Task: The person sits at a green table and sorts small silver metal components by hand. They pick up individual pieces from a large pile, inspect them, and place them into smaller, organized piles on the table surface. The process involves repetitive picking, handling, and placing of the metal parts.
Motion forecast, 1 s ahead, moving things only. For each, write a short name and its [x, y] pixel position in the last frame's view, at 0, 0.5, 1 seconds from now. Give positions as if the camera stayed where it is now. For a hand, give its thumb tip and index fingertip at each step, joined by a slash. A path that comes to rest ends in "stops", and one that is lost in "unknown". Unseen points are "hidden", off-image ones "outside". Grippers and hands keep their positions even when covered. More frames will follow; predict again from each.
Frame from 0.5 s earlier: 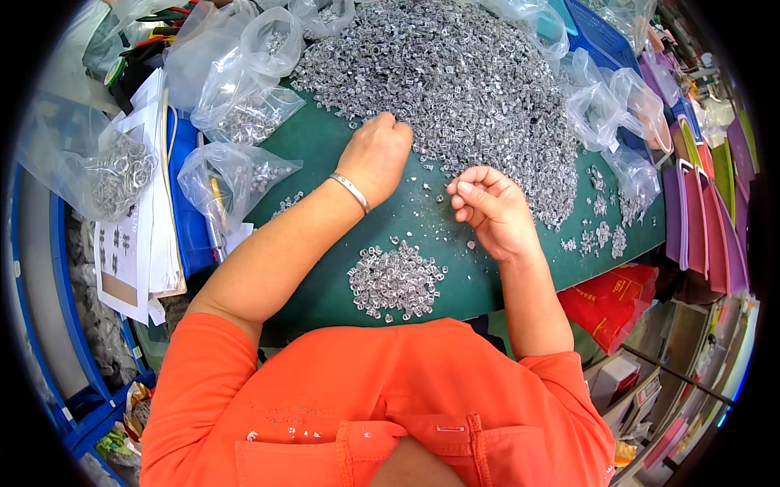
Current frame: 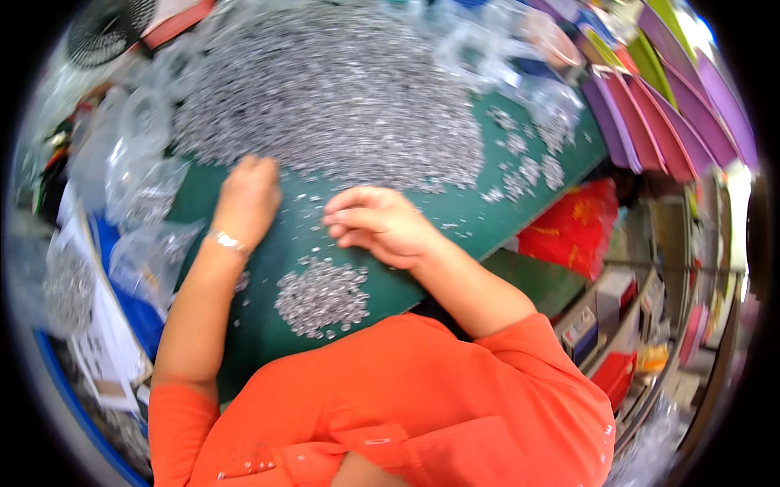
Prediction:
small silver metal component: hidden [351, 204] [558, 157]
left hand: [264, 181]/[268, 179] [337, 218]/[343, 205] [306, 225]/[308, 221]
right hand: [336, 214]/[327, 208] [365, 196]/[351, 203] [565, 155]/[564, 147]

